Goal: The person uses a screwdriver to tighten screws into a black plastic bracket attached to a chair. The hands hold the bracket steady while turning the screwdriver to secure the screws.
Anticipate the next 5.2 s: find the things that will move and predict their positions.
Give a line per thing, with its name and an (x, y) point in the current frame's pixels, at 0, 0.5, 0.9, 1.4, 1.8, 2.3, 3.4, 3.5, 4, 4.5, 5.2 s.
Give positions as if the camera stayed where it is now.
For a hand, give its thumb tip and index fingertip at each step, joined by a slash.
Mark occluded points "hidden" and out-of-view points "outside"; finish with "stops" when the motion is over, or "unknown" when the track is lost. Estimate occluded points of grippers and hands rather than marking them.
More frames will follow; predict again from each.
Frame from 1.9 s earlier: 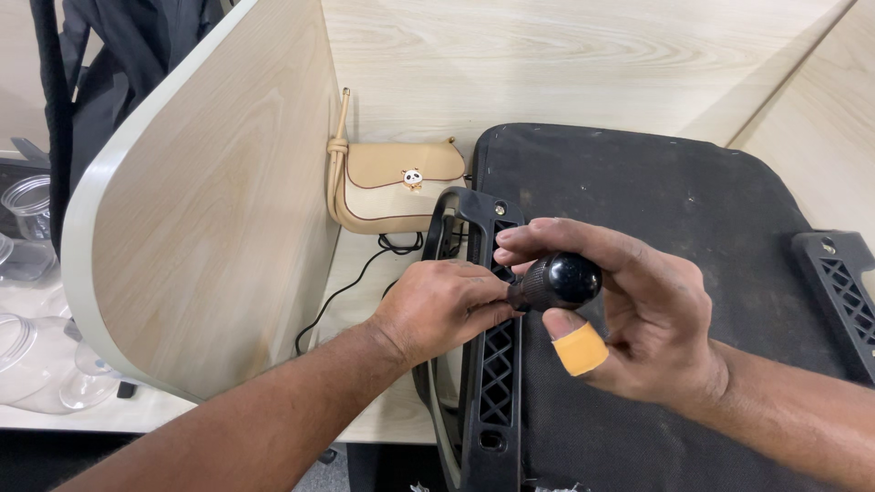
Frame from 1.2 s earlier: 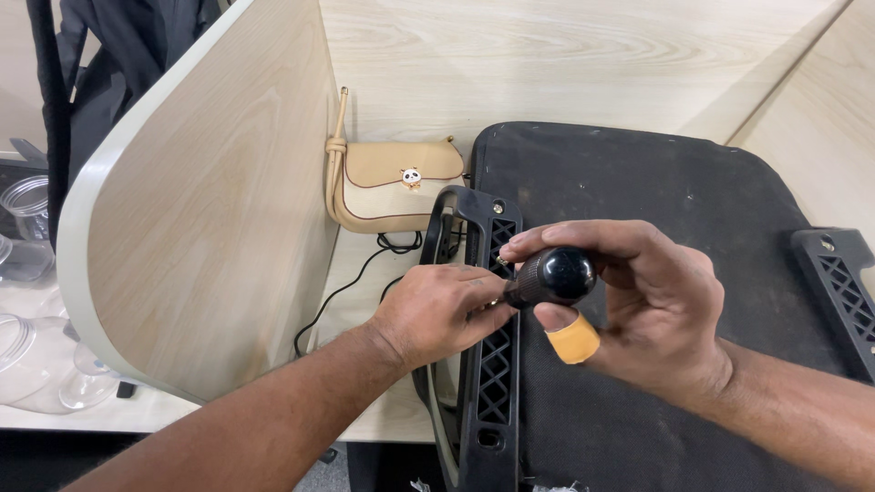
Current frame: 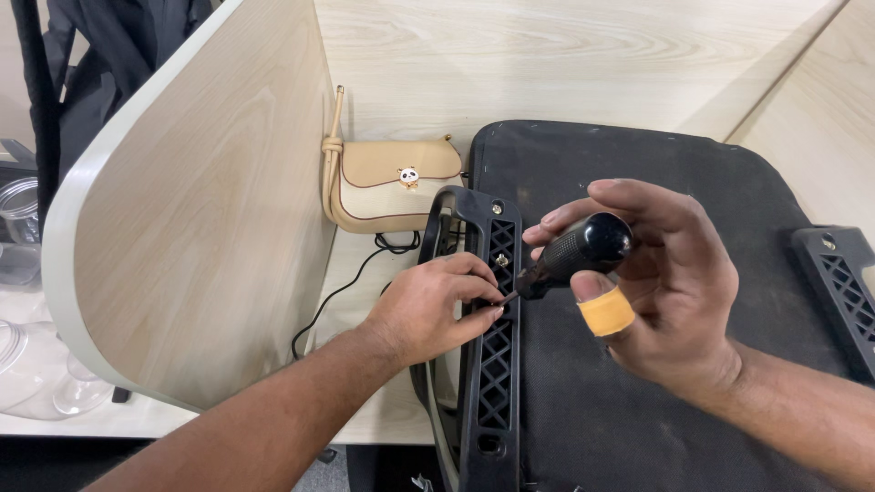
black-handled screwdriver: (566, 258) (562, 249) (566, 252) (560, 259) (562, 260) (566, 255) (559, 265) (558, 267) (557, 272) (561, 273) (565, 277)
left hand: (498, 315)/(493, 307) (492, 332)/(485, 293) (504, 316)/(508, 294) (510, 315)/(504, 298) (509, 316)/(507, 298) (513, 314)/(510, 297) (512, 315)/(504, 298) (514, 315)/(505, 296) (514, 318)/(501, 299) (513, 316)/(506, 296) (515, 316)/(510, 294)
right hand: (574, 274)/(594, 197) (565, 274)/(596, 204) (585, 257)/(579, 193) (571, 276)/(576, 201) (545, 295)/(583, 211) (553, 283)/(578, 195) (551, 299)/(585, 217) (560, 299)/(596, 233) (545, 302)/(584, 237) (550, 311)/(588, 237) (573, 294)/(587, 240)

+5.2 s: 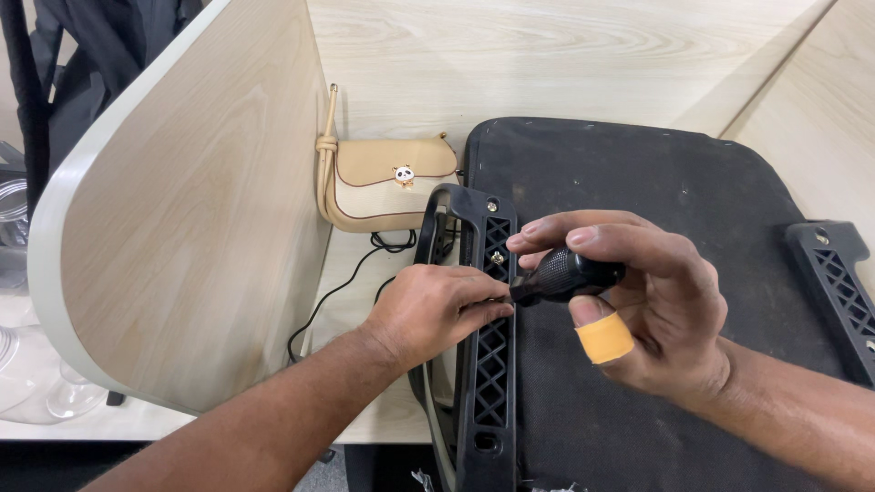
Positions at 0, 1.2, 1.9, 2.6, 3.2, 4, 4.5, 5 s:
black-handled screwdriver: (559, 276) (561, 272) (554, 279) (556, 283) (563, 275) (577, 266) stops
right hand: (568, 292)/(580, 238) (551, 295)/(568, 223) (548, 308)/(565, 237) (545, 324)/(586, 238) (543, 307)/(555, 222) (559, 296)/(569, 222) (560, 295)/(573, 210) (575, 291)/(559, 201)

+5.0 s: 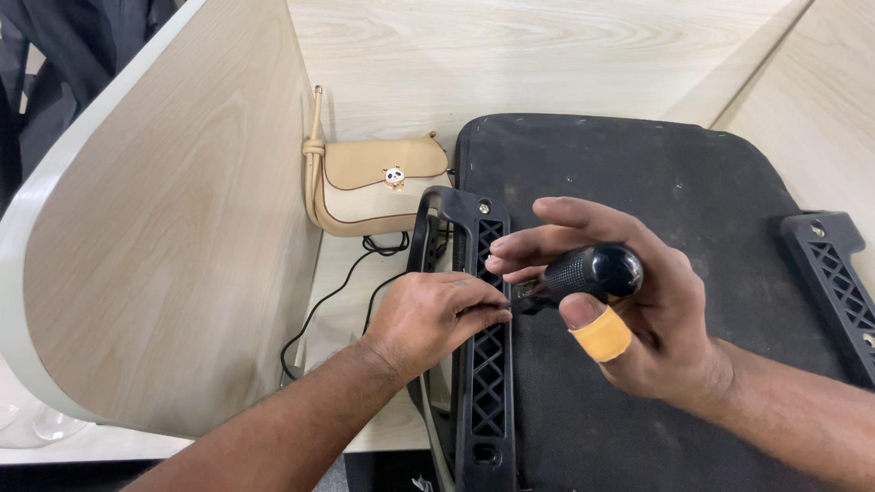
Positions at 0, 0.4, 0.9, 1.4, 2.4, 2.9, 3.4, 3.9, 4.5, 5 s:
black-handled screwdriver: (571, 277) (570, 268) (570, 274) (573, 272) (559, 259) (564, 287) (567, 282) (564, 298) (575, 294) (557, 291)
right hand: (564, 300)/(547, 205) (573, 296)/(571, 226) (583, 302)/(554, 230) (579, 302)/(573, 237) (562, 288)/(568, 223) (578, 328)/(568, 247) (583, 317)/(564, 246) (583, 336)/(554, 264) (606, 325)/(558, 258) (573, 337)/(596, 248)

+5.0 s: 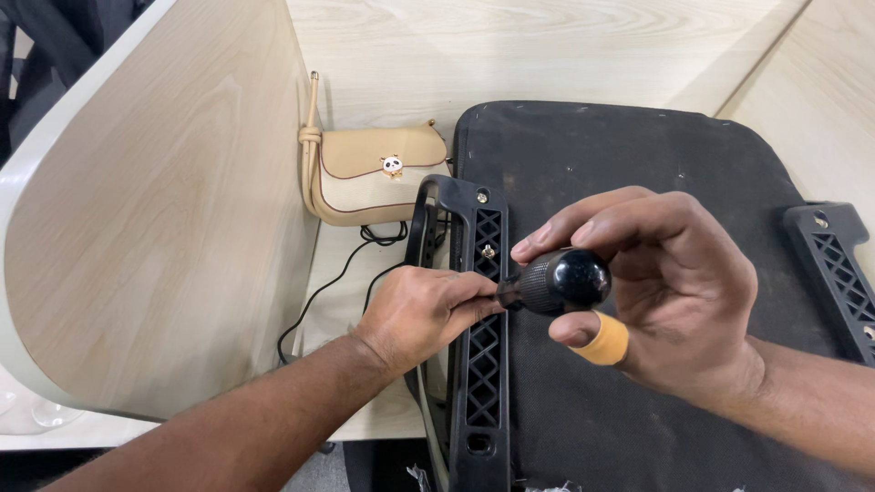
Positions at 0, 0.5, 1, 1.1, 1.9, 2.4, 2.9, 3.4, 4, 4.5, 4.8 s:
black-handled screwdriver: (547, 283) (543, 262) (551, 244) (549, 242) (544, 252) (536, 231) (547, 230) (546, 245) (546, 232) (547, 227) (551, 226)
left hand: (499, 311)/(491, 294) (502, 313)/(487, 300) (499, 336)/(491, 282) (492, 349)/(478, 280) (495, 308)/(491, 290) stops
right hand: (563, 329)/(588, 238) (571, 282)/(561, 218) (543, 271)/(559, 205) (546, 268)/(554, 194) (531, 287)/(559, 185) (542, 258)/(521, 171) (526, 263)/(535, 161) (531, 275)/(535, 194) (553, 254)/(537, 189) (536, 249)/(537, 181) (543, 246)/(540, 178)

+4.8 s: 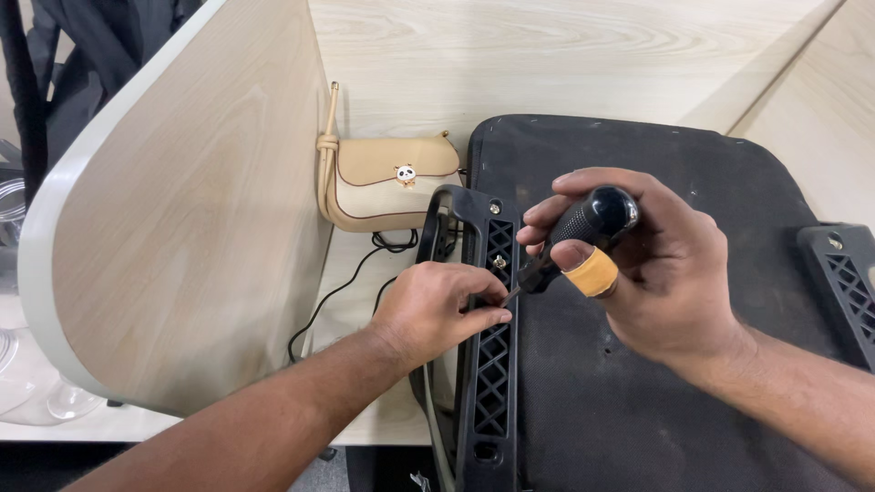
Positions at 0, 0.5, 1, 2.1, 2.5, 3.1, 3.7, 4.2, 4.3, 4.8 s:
black-handled screwdriver: (569, 236) (572, 234) (588, 241) (568, 220) (583, 258) (583, 273) (599, 278) (616, 259) (619, 253) (592, 283)
left hand: (509, 321)/(499, 301) (513, 321)/(506, 298) (516, 321)/(508, 301) (516, 320)/(500, 302) (515, 323)/(502, 305) (506, 331)/(500, 296) (493, 310)/(452, 288) (487, 309)/(458, 291) stops
right hand: (561, 255)/(560, 191) (562, 256)/(555, 189) (570, 264)/(573, 194) (559, 244)/(547, 170) (572, 282)/(568, 228) (643, 235)/(584, 271) (679, 242)/(610, 278) (699, 206)/(627, 248) (702, 197)/(629, 243) (656, 242)/(604, 253)

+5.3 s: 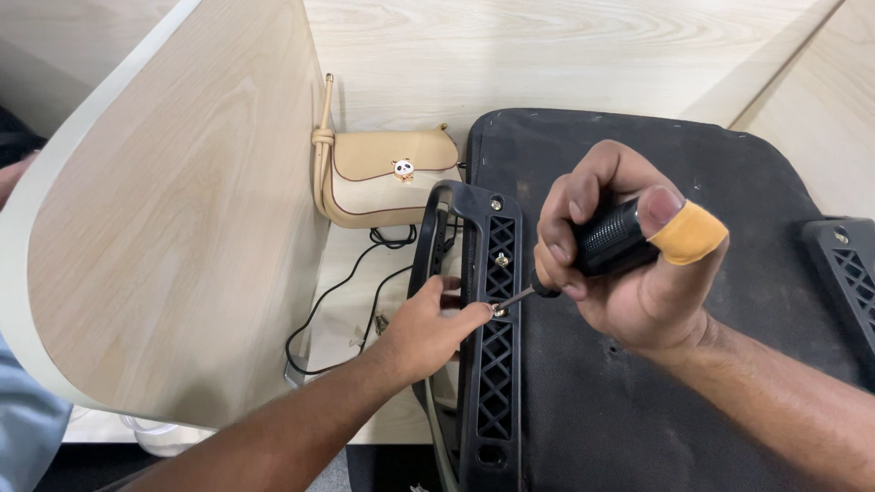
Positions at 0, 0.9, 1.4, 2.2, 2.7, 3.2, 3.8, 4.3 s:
black-handled screwdriver: (595, 249) (576, 234) (572, 253) (576, 256) (591, 274) (582, 271) (589, 268) (579, 275)
left hand: (485, 313)/(452, 293) (504, 315)/(499, 297) (503, 320)/(500, 302) (507, 318)/(503, 299) (504, 317)/(503, 300) (506, 320)/(502, 301) stops
right hand: (674, 193)/(592, 230) (644, 170)/(591, 198) (584, 209)/(578, 227) (559, 252)/(581, 277) (586, 274)/(587, 278) (587, 263)/(584, 279) (592, 256)/(585, 271) (579, 278)/(569, 282)

